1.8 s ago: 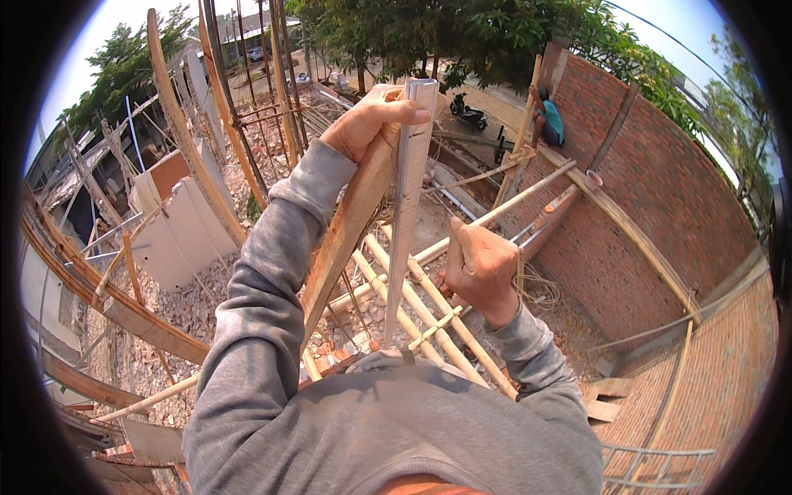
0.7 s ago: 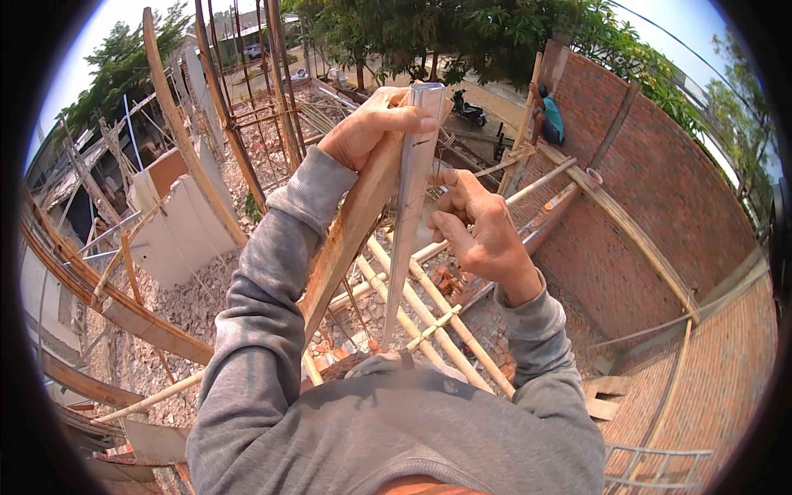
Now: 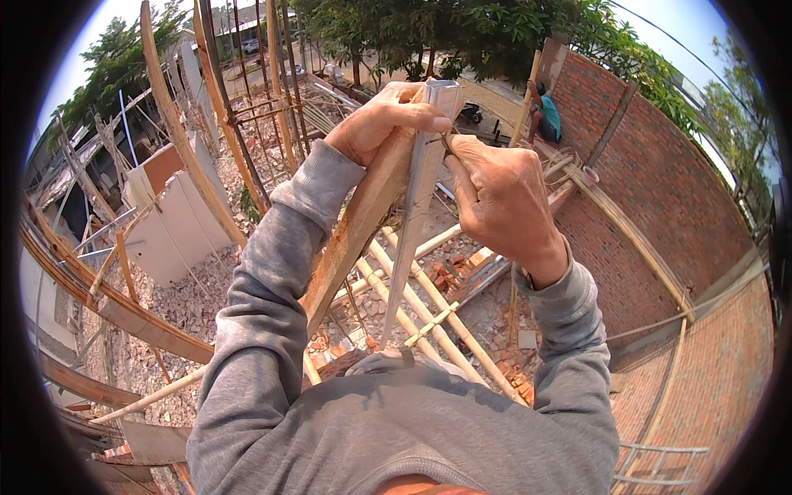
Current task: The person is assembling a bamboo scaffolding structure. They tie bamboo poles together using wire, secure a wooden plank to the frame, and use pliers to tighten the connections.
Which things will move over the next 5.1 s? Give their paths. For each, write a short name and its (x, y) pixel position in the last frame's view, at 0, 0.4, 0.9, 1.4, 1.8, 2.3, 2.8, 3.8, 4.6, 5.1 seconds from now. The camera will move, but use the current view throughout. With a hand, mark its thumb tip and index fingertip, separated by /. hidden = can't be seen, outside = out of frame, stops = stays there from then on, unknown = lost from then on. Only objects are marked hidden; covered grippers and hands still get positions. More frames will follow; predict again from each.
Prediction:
long wooden plank: (346, 238) (348, 233) (344, 240) (340, 248) (341, 248) (338, 256) (341, 252) (346, 258) (361, 228) (361, 228)
bundle of thin tie wire: (445, 141) (460, 145) (449, 137) (417, 138) (419, 143) (390, 172) (392, 230) (401, 238) (406, 130) (412, 139)
left hand: (442, 124)/(452, 110) (442, 125)/(447, 114) (445, 124)/(454, 112) (444, 115)/(454, 108) (444, 126)/(458, 110) (449, 130)/(451, 126) (446, 129)/(452, 124) (415, 195)/(411, 166) (374, 113)/(377, 120) (387, 137)/(388, 138)
right hand: (456, 169)/(446, 144) (474, 147)/(469, 142) (446, 153)/(447, 145) (381, 203)/(410, 144) (390, 212)/(410, 152) (387, 162)/(428, 150) (417, 143)/(420, 142) (441, 161)/(423, 161) (419, 151)/(417, 154) (401, 158)/(408, 152)

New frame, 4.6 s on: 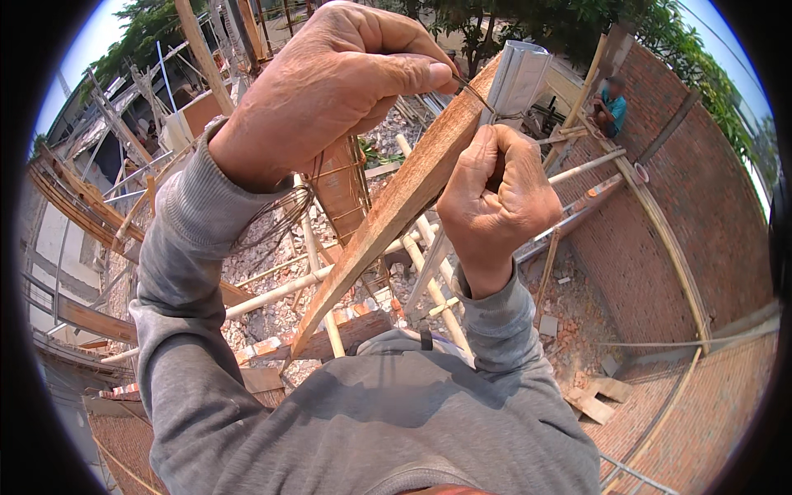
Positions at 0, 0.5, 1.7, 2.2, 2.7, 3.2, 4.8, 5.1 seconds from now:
bundle of thin tie wire: (476, 99) (483, 112) (302, 255) (313, 241) (322, 222) (448, 115) (391, 131) (478, 63)
left hand: (436, 70)/(438, 80) (452, 106)/(453, 107) (401, 132)/(400, 137) (411, 125)/(417, 119) (376, 135)/(387, 108) (382, 157)/(406, 108) (305, 161)/(305, 148) (302, 168)/(304, 156)
right hand: (489, 129)/(485, 131) (464, 133)/(474, 127) (535, 157)/(525, 138) (525, 172)/(524, 140) (569, 126)/(580, 90) (531, 123)/(550, 89) (555, 148)/(560, 122) (528, 132)/(531, 100)

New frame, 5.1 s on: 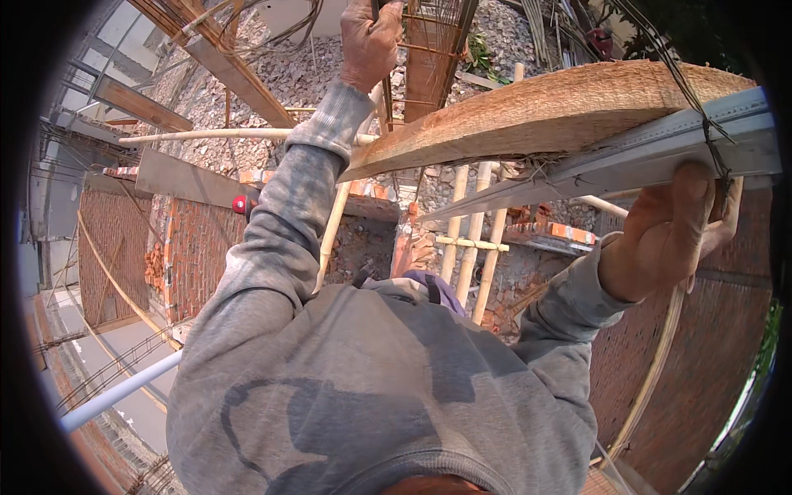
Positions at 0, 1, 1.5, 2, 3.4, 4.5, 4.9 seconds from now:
bundle of thin tie wire: (662, 56) hidden hidden hidden hidden (725, 106) hidden
left hand: (383, 21)/(392, 9) (397, 5)/(403, 2) (235, 183)/(236, 158) (345, 366)/(347, 366) (342, 340)/(344, 337) (348, 334)/(345, 327) (461, 247)/(433, 193)

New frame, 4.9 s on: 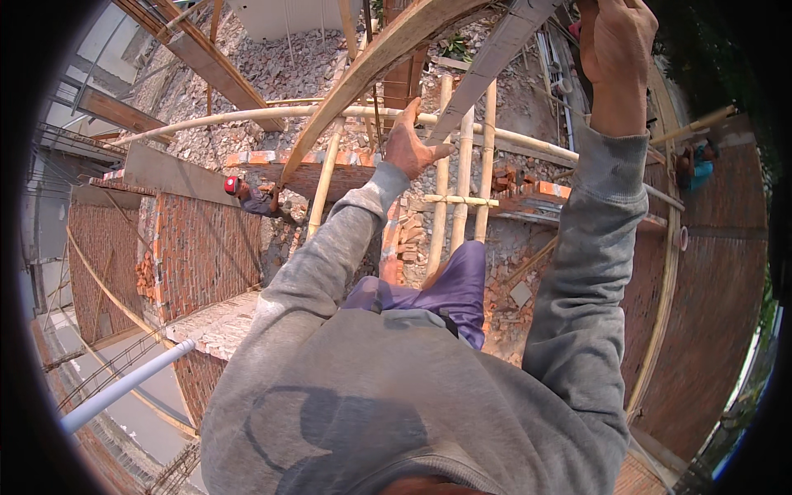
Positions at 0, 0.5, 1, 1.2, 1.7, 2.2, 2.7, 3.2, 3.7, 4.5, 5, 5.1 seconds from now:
long steel pincer pliers: hidden hidden hidden hidden hidden hidden (423, 413) (423, 419) (438, 423) (518, 347) (526, 279) (553, 264)
left hand: (450, 150)/(418, 106) (415, 171)/(414, 166) (498, 177)/(515, 169) (470, 139)/(494, 133) (419, 188)/(432, 181) (471, 242)/(482, 239) (457, 298)/(482, 296) (451, 300)/(473, 299) (458, 311)/(475, 305) (523, 354)/(521, 346) (526, 231)/(487, 163) (529, 95)/outside
right hand: outside (585, 111)/(589, 99) (426, 401)/(431, 403) (387, 426)/(389, 429) (380, 405)/(374, 412) (355, 422)/(350, 423) (420, 413)/(419, 419) (422, 417)/(420, 422) (435, 440)/(434, 443) (506, 370)/(519, 361) (517, 326)/(508, 306) (540, 326)/(539, 284)

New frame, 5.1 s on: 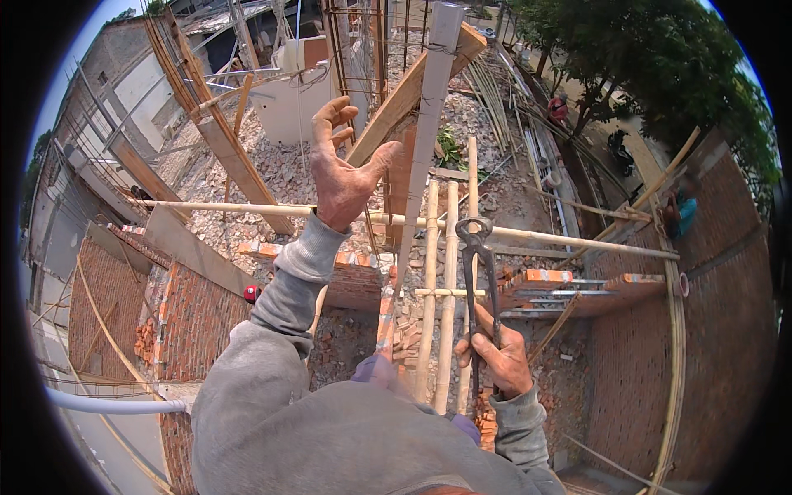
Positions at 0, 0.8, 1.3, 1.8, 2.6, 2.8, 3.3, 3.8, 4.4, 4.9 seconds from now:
long wooden plank: (386, 118) (386, 118) (386, 118) (386, 118) (386, 118) (386, 118) (386, 118) (354, 128) (362, 128) (355, 130)
bundle of thin tie wire: hidden (422, 43) (429, 38) (426, 43) (430, 49) (418, 40) (365, 83) (429, 43) (442, 49) (320, 127)
long steel pincer pliers: (479, 285) (489, 323) (536, 211) (488, 49) (493, 57) (491, 55) (492, 59) (489, 55) (500, 42) (500, 34)
left hand: (408, 154)/(363, 109) (402, 47)/(408, 37) (423, 43)/(420, 29) (425, 32)/(418, 48) (418, 79)/(425, 76) (413, 48)/(414, 38) (425, 45)/(420, 39) (409, 68)/(407, 71) (406, 115)/(417, 81) (405, 114)/(419, 79)
right hand: (476, 338)/(473, 306) (479, 357)/(491, 333) (512, 262)/(522, 243) (452, 84)/(474, 81) (449, 60)/(456, 64) (447, 57)/(454, 60) (446, 58)/(455, 62) (446, 54)/(451, 53) (448, 57)/(463, 58) (451, 57)/(457, 60)

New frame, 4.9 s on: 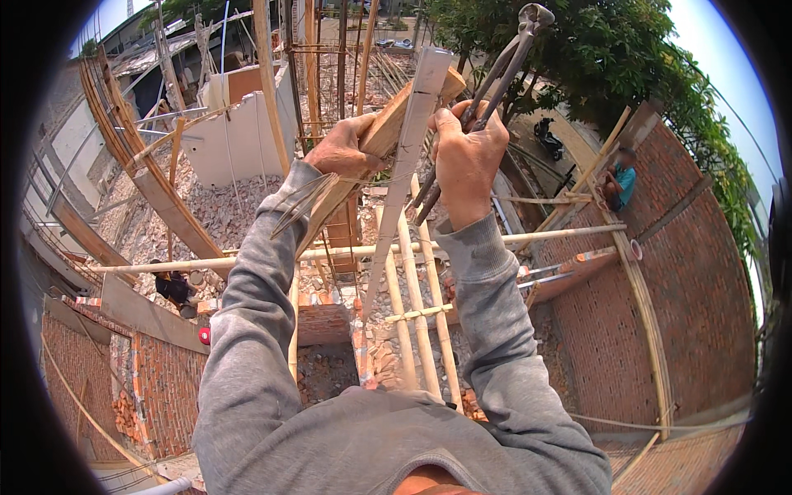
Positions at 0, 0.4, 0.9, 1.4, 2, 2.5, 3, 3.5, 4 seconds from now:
long wooden plank: (337, 192) (340, 192) (353, 177) (344, 177) (351, 161) (352, 154) (301, 151) (281, 206) (294, 189)
bundle of thin tie wire: (309, 198) (564, 26) (334, 229) (668, 307) (551, 339) hidden hidden hidden hidden
long steel pincer pliers: (493, 89) (509, 86) (445, 65) (677, 159) (484, 230) (433, 134) (448, 155) (436, 149) (438, 145)
left hand: (385, 168)/(391, 126) (382, 169)/(386, 134) (386, 166)/(388, 130) (383, 153)/(379, 123) (377, 138)/(369, 102) (379, 149)/(370, 111) (328, 133)/(315, 92) (321, 161)/(314, 115) (329, 157)/(322, 113)
right hand: (442, 114)/(449, 117) (472, 91)/(476, 91) (425, 111)/(434, 107) (633, 177)/(636, 163) (463, 255)/(461, 247) (412, 146)/(411, 138) (420, 165)/(419, 154) (414, 149)/(415, 141) (412, 147)/(413, 141)

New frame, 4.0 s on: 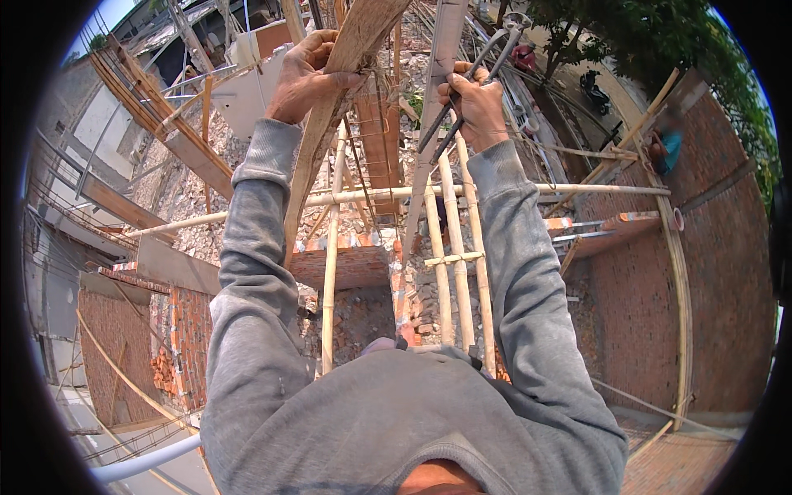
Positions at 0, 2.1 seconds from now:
long wooden plank: (322, 118) (234, 191)
long steel pincer pliers: (480, 72) (515, 255)
left hand: (358, 82)/(349, 39) (216, 69)/(198, 38)
right hand: (452, 74)/(452, 68) (495, 267)/(493, 259)

